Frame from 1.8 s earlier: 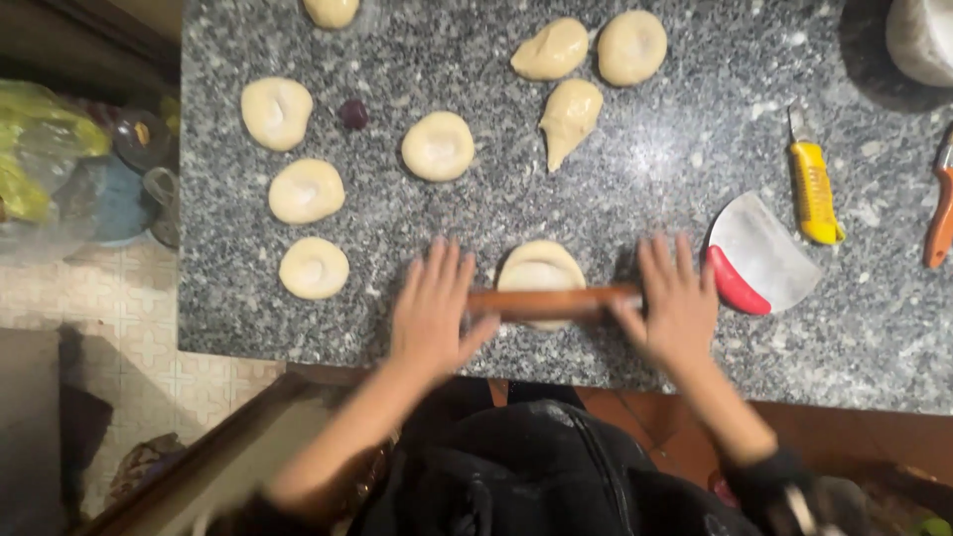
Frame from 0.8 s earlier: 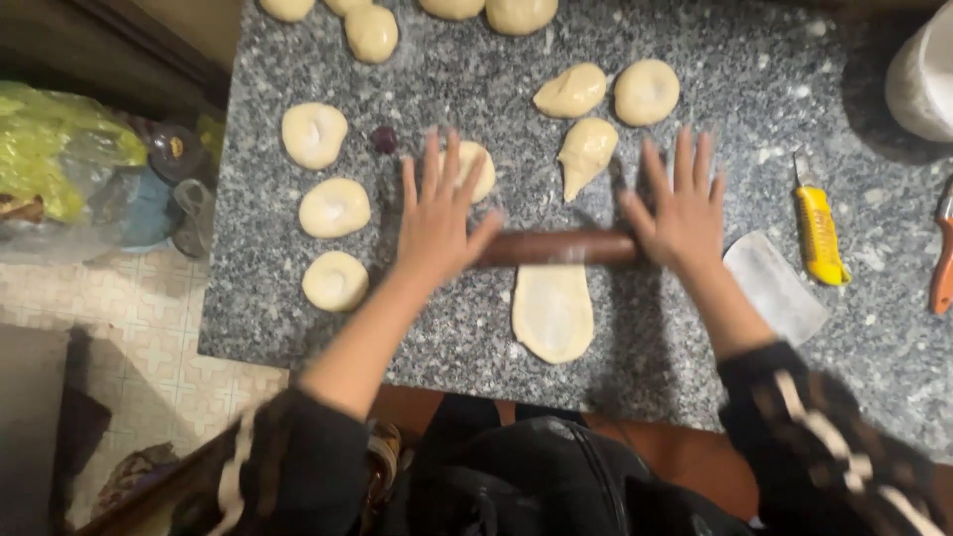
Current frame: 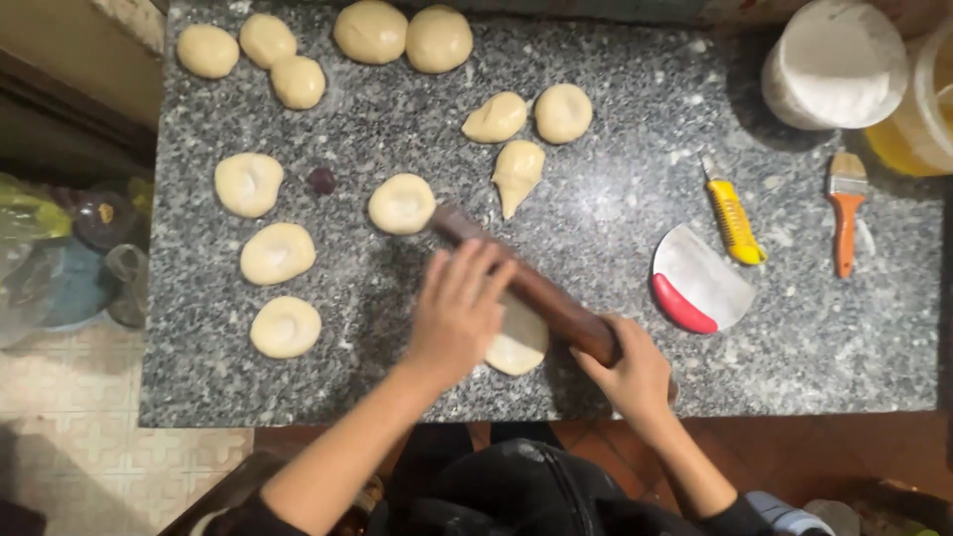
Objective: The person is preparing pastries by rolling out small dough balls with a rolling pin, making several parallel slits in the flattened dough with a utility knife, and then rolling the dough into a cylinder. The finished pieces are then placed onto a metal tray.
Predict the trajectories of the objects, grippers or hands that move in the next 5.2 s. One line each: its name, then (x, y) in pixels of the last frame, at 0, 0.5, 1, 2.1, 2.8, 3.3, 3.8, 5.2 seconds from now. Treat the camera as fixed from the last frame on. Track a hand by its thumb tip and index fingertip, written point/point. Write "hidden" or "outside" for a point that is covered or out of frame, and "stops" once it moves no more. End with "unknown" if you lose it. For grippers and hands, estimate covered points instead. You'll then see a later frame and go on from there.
dark wooden rolling pin: (548, 302) (622, 274) stops
yellow utility knife: (731, 213) (727, 208) hidden (564, 356) (534, 349) (558, 388) (521, 367) (565, 249)
pale filled dough piece: (515, 333) (522, 320) (500, 322) (500, 322) (500, 322) (500, 322) (500, 322) (510, 372)
left hand: (500, 308)/(515, 266) (530, 314)/(527, 277) (485, 307)/(476, 273) (464, 302)/(457, 263) (448, 304)/(450, 264) (452, 302)/(447, 265) (449, 302)/(450, 266) (487, 375)/(502, 386)
right hand: (577, 352)/(598, 317) (704, 240)/(729, 221) (577, 317)/(572, 286) (568, 368)/(557, 330) (545, 375)/(531, 338) (561, 402)/(548, 361) (538, 397)/(518, 357) (519, 382)/(527, 364)

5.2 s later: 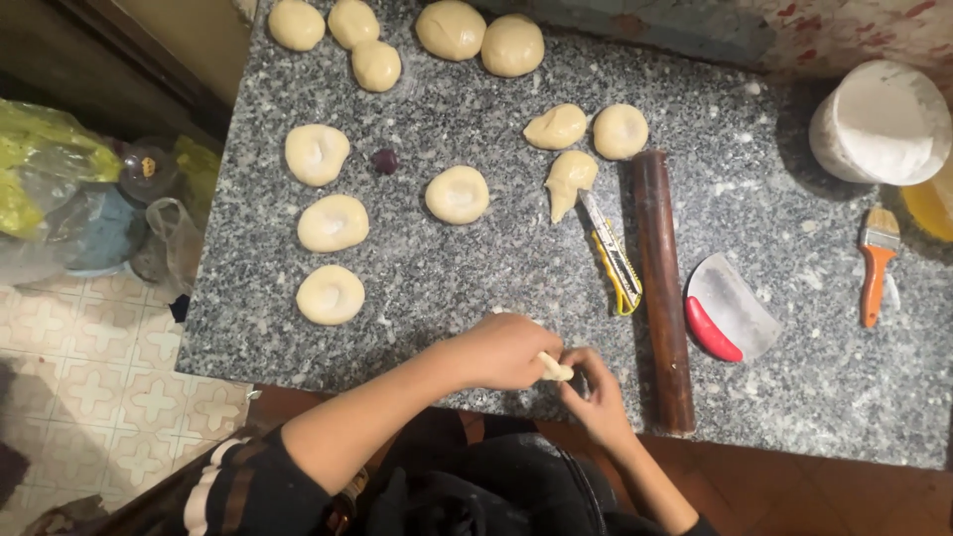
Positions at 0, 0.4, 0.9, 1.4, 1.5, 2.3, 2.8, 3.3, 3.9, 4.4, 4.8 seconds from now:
pale filled dough piece: (552, 366) (562, 277) (538, 293) (538, 309) (534, 314) (518, 279) (508, 284) (511, 289) (511, 312) (512, 309) (505, 325)
left hand: (536, 364)/(547, 377) (504, 277)/(532, 268) (524, 295)/(533, 260) (526, 349)/(532, 310) (520, 364)/(536, 333) (488, 303)/(501, 277) (483, 339)/(492, 306) (503, 342)/(508, 300) (498, 364)/(506, 330) (514, 337)/(510, 326) (505, 330)/(501, 308)
right hand: (553, 379)/(563, 363) (591, 319)/(602, 310) (550, 285)/(546, 258) (546, 340)/(545, 304) (557, 349)/(553, 319) (543, 302)/(540, 289) (537, 337)/(524, 312) (523, 326)/(519, 296) (534, 362)/(529, 331) (551, 333)/(548, 319) (499, 324)/(512, 308)

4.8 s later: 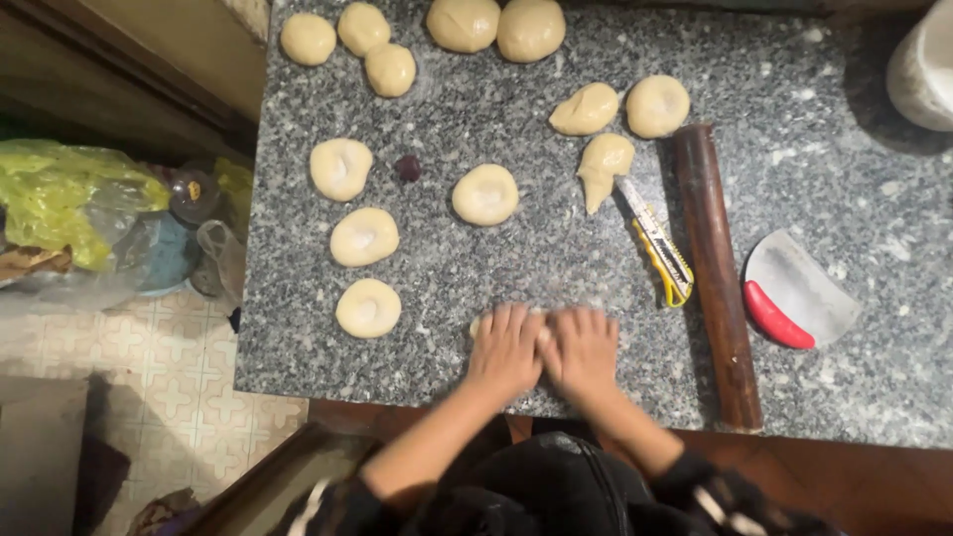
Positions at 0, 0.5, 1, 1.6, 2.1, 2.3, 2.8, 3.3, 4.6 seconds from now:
pale filled dough piece: (543, 331) (550, 301) (552, 318) (538, 309) (553, 308) (551, 311) outside outside hidden
left hand: (544, 335)/(538, 312) (551, 280)/(520, 257) (506, 327)/(512, 304) (528, 311)/(531, 295) (519, 329)/(522, 289) (512, 319)/(511, 302) outside outside (616, 443)/(642, 431)
right hand: (537, 329)/(550, 311) (565, 269)/(589, 266) (589, 321)/(601, 302) (554, 315)/(553, 301) (586, 336)/(593, 301) (586, 344)/(597, 332) outside outside outside

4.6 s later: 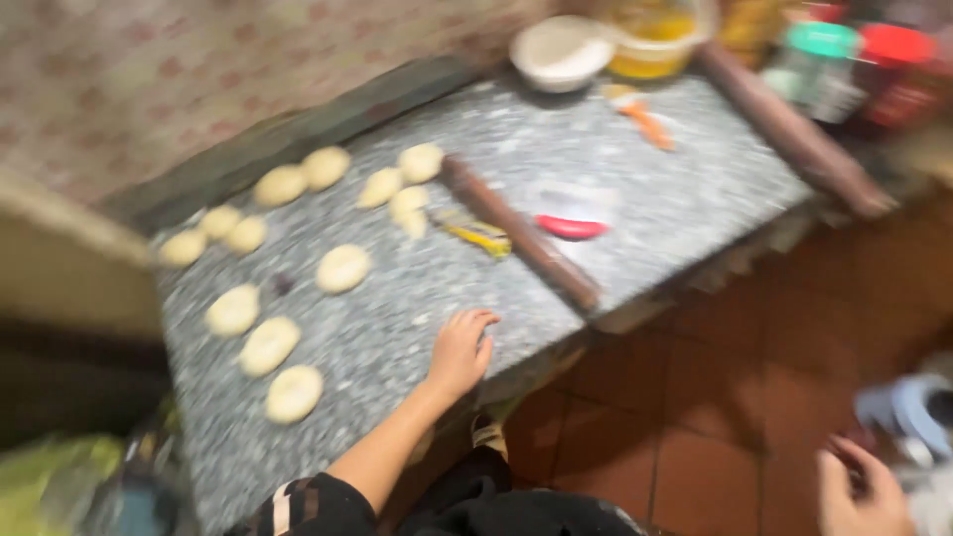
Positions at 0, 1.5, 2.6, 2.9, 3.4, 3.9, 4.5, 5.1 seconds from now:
dark wooden rolling pin: (521, 232) (440, 268) (413, 255) (373, 215) (380, 234) (451, 182) (412, 120) (412, 120)
yellow utility knife: (474, 234) (474, 234) (474, 234) (474, 234) (474, 234) (474, 234) (463, 205) (459, 281)
pale filled dough piece: (343, 268) (343, 268) (343, 268) (343, 268) (343, 268) (440, 306) stops
left hand: (487, 340)/(496, 319) (375, 266)/(354, 253) (399, 317)/(378, 287) (371, 247)/(348, 227) (385, 306)/(376, 277) (457, 294)/(439, 254) (411, 290)/(393, 269) (419, 296)/(402, 275)
right hand: (833, 465)/(837, 451) (459, 267)/(453, 227) (478, 290)/(472, 247) (439, 230)/(441, 194) (472, 285)/(462, 251) (536, 257)/(551, 230) (467, 211)/(461, 190) (467, 293)/(440, 268)

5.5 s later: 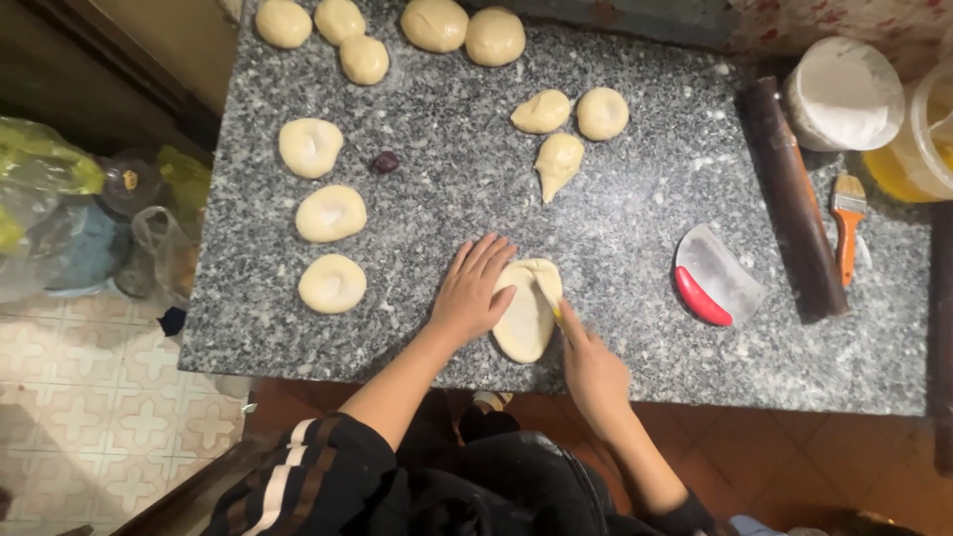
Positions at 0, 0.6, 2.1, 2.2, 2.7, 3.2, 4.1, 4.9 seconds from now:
yellow utility knife: (558, 313) (556, 325) (548, 374) (528, 354) (648, 301) (677, 303) stops
pale filled dough piece: (526, 310) (526, 310) (526, 310) (526, 310) (530, 317) (533, 328) (536, 275) (532, 285)
left hand: (514, 285)/(514, 245) (500, 277)/(510, 242) (492, 275)/(504, 243) (490, 273)/(504, 245) (544, 281)/(554, 256) (527, 313)/(552, 295) (486, 274)/(507, 250) (515, 323)/(525, 295)
right hand: (563, 341)/(562, 304) (564, 360)/(560, 318) (554, 407)/(548, 357) (539, 392)/(534, 348) (649, 329)/(660, 303) (540, 325)/(548, 315) (583, 306)/(577, 296) (542, 324)/(536, 298)

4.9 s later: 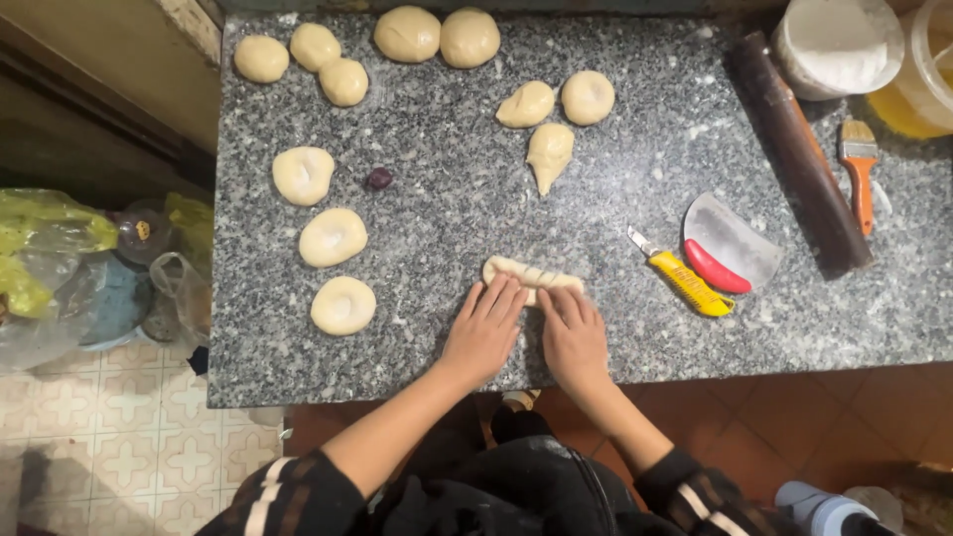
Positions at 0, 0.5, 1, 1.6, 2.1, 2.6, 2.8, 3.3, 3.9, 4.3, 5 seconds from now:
pale filled dough piece: (533, 278) (530, 288) (532, 293) (521, 310) (512, 323) (521, 313) (531, 302) (533, 284) (557, 283) (632, 340) outside
left hand: (520, 319)/(526, 289) (517, 325)/(525, 296) (523, 349)/(528, 312) (533, 305)/(532, 288) (524, 324)/(508, 300) (479, 320)/(479, 286) (485, 310)/(494, 281) (527, 294)/(526, 269) (536, 298)/(539, 262) (582, 329)/(591, 309) outside
right hand: (549, 315)/(539, 291) (548, 326)/(544, 301) (542, 343)/(532, 314) (528, 291)/(531, 270) (525, 327)/(545, 323) (563, 335)/(582, 312) (567, 305)/(578, 288) (546, 296)/(557, 273) (583, 304)/(591, 275) (672, 390)/(678, 375) outside

